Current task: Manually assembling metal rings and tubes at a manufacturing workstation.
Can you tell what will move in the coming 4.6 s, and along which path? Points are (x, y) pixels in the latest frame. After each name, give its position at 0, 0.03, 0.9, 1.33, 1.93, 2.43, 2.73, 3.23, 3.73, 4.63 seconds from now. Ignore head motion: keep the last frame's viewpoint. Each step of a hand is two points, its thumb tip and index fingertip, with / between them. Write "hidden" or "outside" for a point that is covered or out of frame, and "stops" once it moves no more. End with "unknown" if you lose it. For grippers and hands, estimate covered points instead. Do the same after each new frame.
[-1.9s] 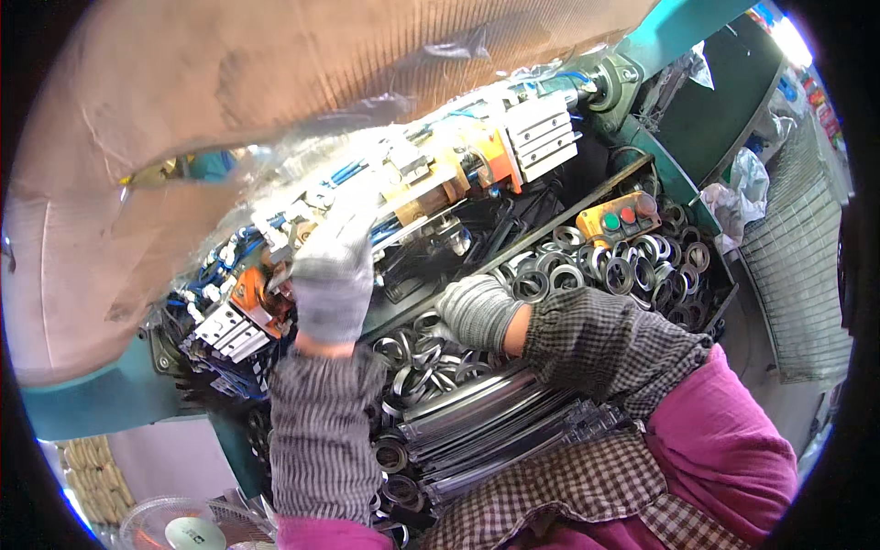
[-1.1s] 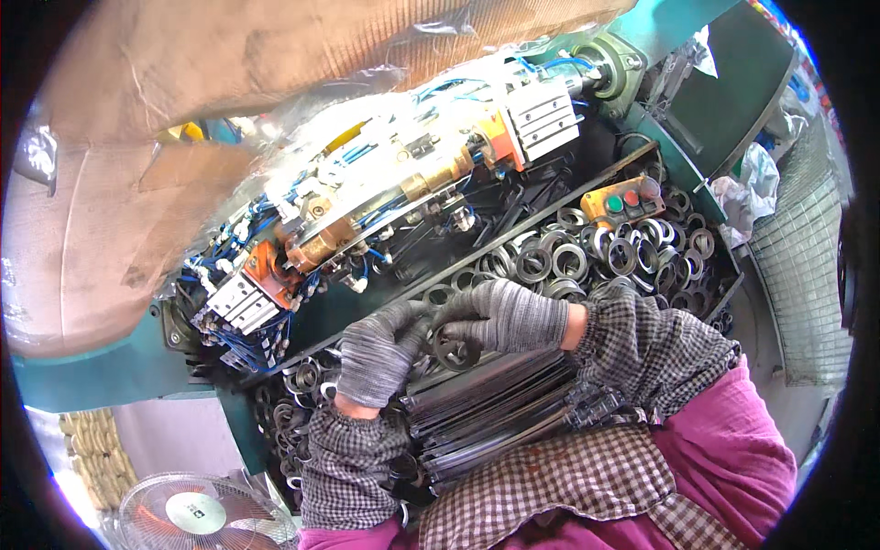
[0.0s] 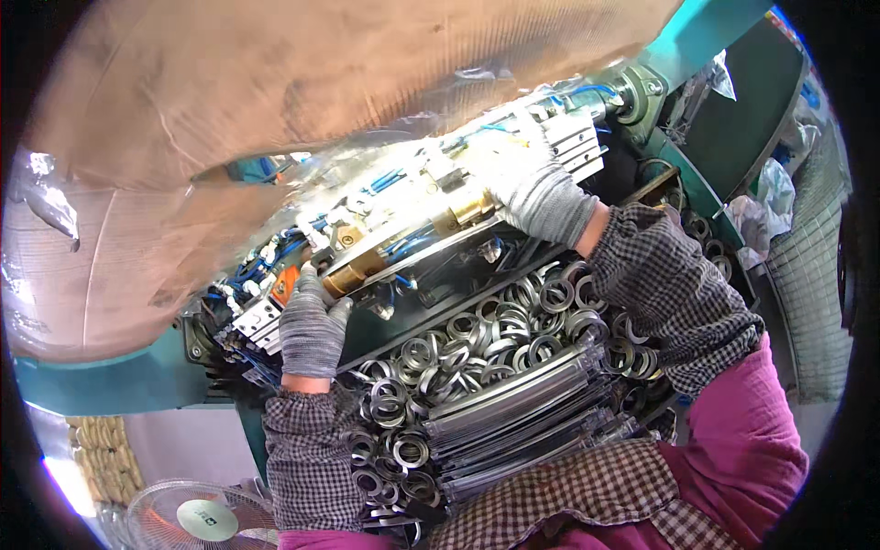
flat metal strip: hidden hidden hidden hidden (605, 387) (454, 275) (407, 255) (426, 248) stops
flat metal strip: hidden hidden hidden hidden hidden hidden hidden (507, 396) (433, 277) (394, 227)
metal ring: hidden hidden hidden hidden hidden hidden hidden hidden (528, 295) (516, 356)
left hand: (341, 303)/(309, 262) (342, 305)/(310, 263) (483, 401)/(471, 368) (476, 393)/(474, 379) (510, 412)/(500, 393) (484, 394)/(488, 381) (506, 405)/(505, 387) (506, 415)/(502, 388) (404, 311)/(406, 291) (491, 332)/(489, 311)
right hand: (488, 185)/(474, 165) (488, 184)/(477, 166) (540, 244)/(526, 183) (632, 247)/(633, 236) (595, 414)/(578, 414) (459, 266)/(440, 262) (413, 253)/(412, 270) (516, 304)/(518, 298) (531, 286)/(521, 278) (517, 354)/(504, 341)

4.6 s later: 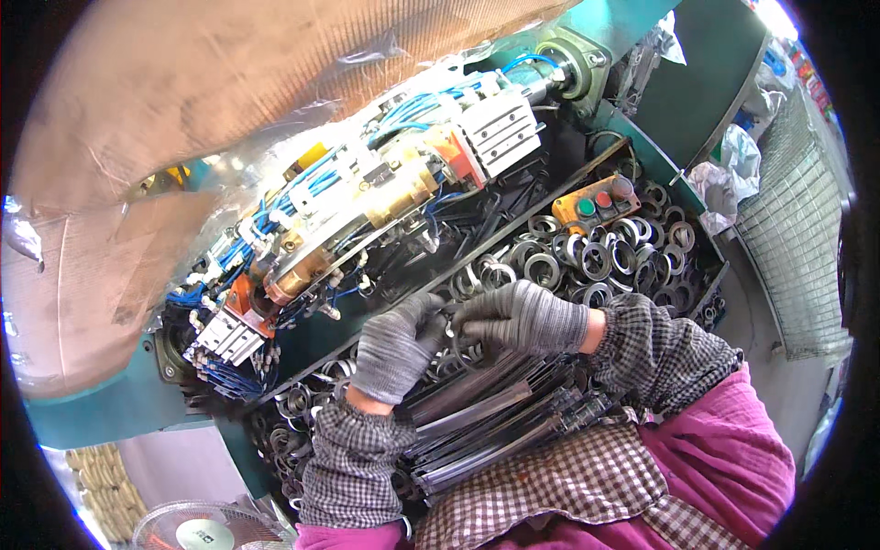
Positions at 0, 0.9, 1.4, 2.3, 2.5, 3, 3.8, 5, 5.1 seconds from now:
metal ring: (470, 344) (429, 166) hidden hidden hidden hidden hidden hidden hidden
metal ring: (437, 330) (267, 273) hidden hidden hidden hidden hidden hidden hidden
flat metal strip: hidden hidden hidden (472, 364) (489, 375) (421, 297) (353, 246) stops
flat metal strip: hidden hidden hidden hidden hidden (371, 302) (351, 213) (332, 223) (332, 223)
metal ring: hidden hidden hidden hidden hidden hidden hidden (426, 358) (359, 327)
metal ring: hidden hidden hidden hidden hidden hidden (475, 280) (450, 330) (458, 285)
left hand: (442, 321)/(439, 300) (293, 316)/(260, 274) (453, 406)/(449, 380) (445, 399)/(439, 375) (469, 389)/(467, 362) (382, 327)/(382, 313) (378, 241)/(360, 210) (448, 414)/(429, 315) (400, 356)/(366, 286)
right hand: (470, 342)/(457, 329) (448, 193)/(421, 152) (540, 221)/(539, 179) (568, 267)/(558, 236) (502, 405)/(465, 355) (398, 322)/(405, 310) (488, 290)/(484, 287) (475, 371)/(414, 303) (467, 331)/(427, 268)

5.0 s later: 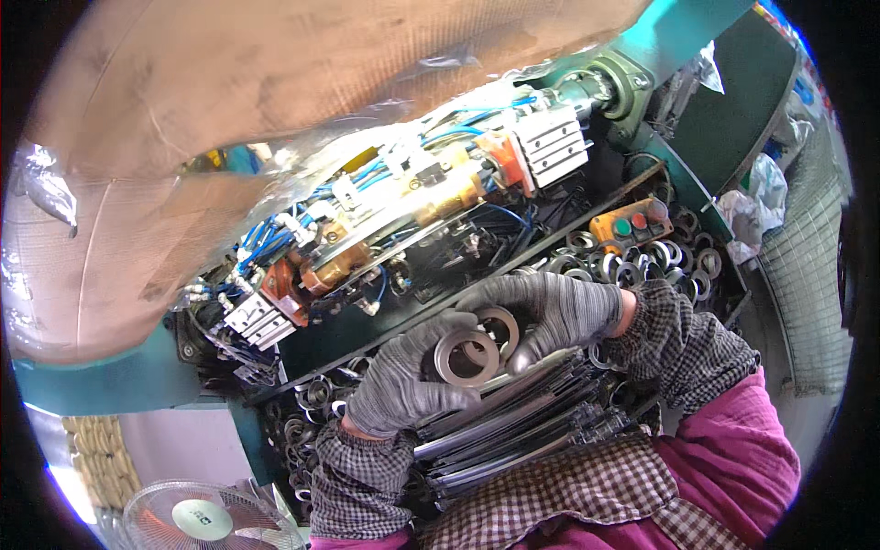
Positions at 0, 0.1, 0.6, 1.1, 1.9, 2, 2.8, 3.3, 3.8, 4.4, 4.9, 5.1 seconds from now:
metal ring: (466, 359) (399, 323) (295, 263) hidden hidden hidden hidden hidden hidden hidden hidden hidden
metal ring: (492, 333) (503, 290) (469, 172) hidden hidden hidden hidden hidden hidden hidden hidden hidden
long thin metal rod: hidden hidden hidden hidden (714, 202) (714, 206) (594, 250) (456, 293) (540, 217) (507, 235) (527, 223) (555, 198)
left hand: (484, 414)/(471, 318) (436, 355)/(409, 284) (325, 306)/(294, 262) (476, 388)/(471, 369) (487, 397)/(489, 366) stops
right hand: (512, 375)/(459, 304) (507, 335)/(474, 271) (475, 211)/(446, 165) (618, 243)/(622, 228) (702, 204)/(703, 178) (705, 207)/(706, 184) unknown

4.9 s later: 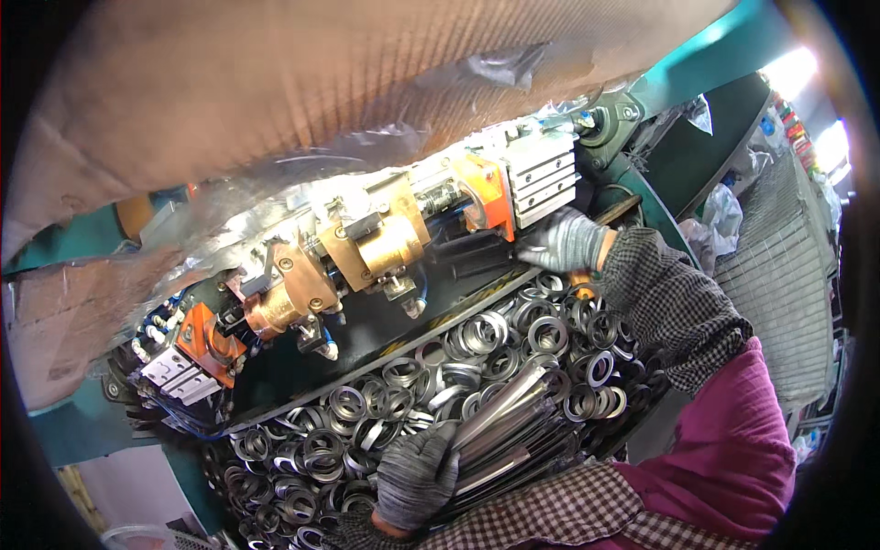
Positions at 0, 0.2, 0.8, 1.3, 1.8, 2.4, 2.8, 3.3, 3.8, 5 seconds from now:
long thin metal rod: (488, 257) (529, 235) (485, 245) (713, 246) (709, 197) (684, 246) stops
flat metal strip: hidden hidden hidden hidden hidden (581, 442) (512, 359) (356, 293) stops
flat metal strip: hidden hidden hidden hidden hidden hidden (455, 415) (399, 398) (336, 232) (325, 248)
metal ring: hidden hidden hidden hidden hidden hidden hidden hidden (472, 329) (503, 418)
left hand: (455, 455)/(451, 426) (453, 454)/(449, 427) (455, 454)/(451, 425) (447, 451)/(444, 424) (446, 450)/(442, 423) (484, 473)/(477, 434) (431, 450)/(437, 435) (372, 433)/(384, 401) (326, 290)/(321, 248) (486, 474)/(463, 409)
right hand: (529, 253)/(534, 245) (550, 243)/(561, 243) (486, 247)/(477, 227) unknown

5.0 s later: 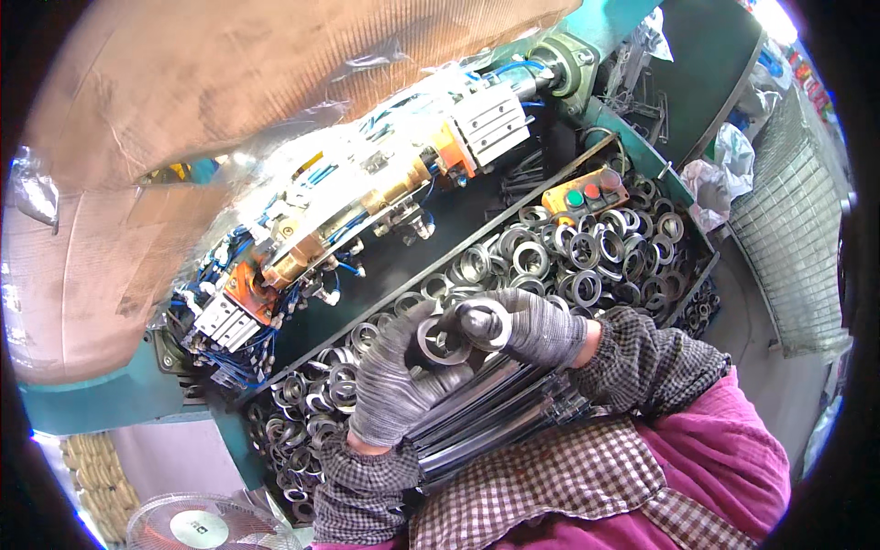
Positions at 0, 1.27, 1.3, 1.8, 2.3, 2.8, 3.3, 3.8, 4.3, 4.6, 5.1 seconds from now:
metal ring: (443, 341) (268, 254) (271, 252) hidden hidden hidden hidden hidden hidden hidden hidden
metal ring: (483, 323) (413, 155) (416, 155) hidden hidden hidden hidden hidden hidden hidden hidden
flat metal strip: hidden hidden hidden hidden (460, 356) (519, 324) (419, 259) (369, 222) stops
flat metal strip: hidden hidden hidden hidden hidden hidden (451, 355) (337, 279) (328, 207) stops
left hand: (466, 370)/(437, 304) (297, 288)/(266, 255) (296, 290)/(266, 257) (404, 362)/(387, 321) (436, 368)/(426, 345) (461, 378)/(455, 355) (438, 374)/(441, 347) (302, 294)/(305, 275) (347, 222)/(349, 204) (344, 228)/(339, 209) (339, 220)/(343, 192)
right hand: (468, 333)/(446, 311) (426, 193)/(393, 148) (426, 195)/(393, 150) (482, 207)/(472, 143) (582, 214)/(585, 202) (512, 319)/(501, 317) (417, 255)/(403, 253) (418, 274)/(429, 263) (469, 297)/(470, 287) (500, 340)/(474, 323) (549, 522)/(517, 466)

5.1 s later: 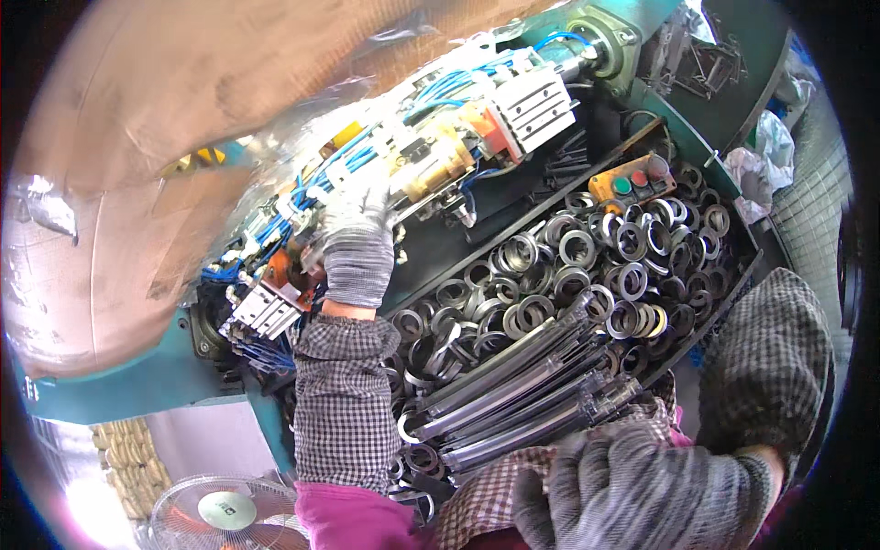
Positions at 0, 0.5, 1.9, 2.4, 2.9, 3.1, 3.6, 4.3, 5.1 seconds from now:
metal ring: hidden hidden (514, 391) (293, 301) (297, 249) hidden hidden hidden hidden
metal ring: hidden hidden (533, 350) (474, 172) (457, 146) hidden hidden hidden hidden
flat metal strip: hidden hidden hidden hidden hidden hidden (475, 331) (585, 339) hidden
left hand: (379, 208)/(383, 180) (419, 239)/(402, 216) (511, 421)/(508, 350) (320, 308)/(291, 277) (340, 281)/(296, 236) (481, 373)/(471, 345) (479, 358)/(465, 328) (491, 375)/(489, 358) (498, 367)/(496, 345)
right hand: (574, 533)/(552, 475) (554, 512)/(527, 465) (529, 362)/(506, 349) (491, 205)/(472, 157) (471, 176)/(445, 136) (536, 215)/(522, 160) (627, 209)/(629, 190) (566, 330)/(557, 345) (607, 231)/(611, 218)

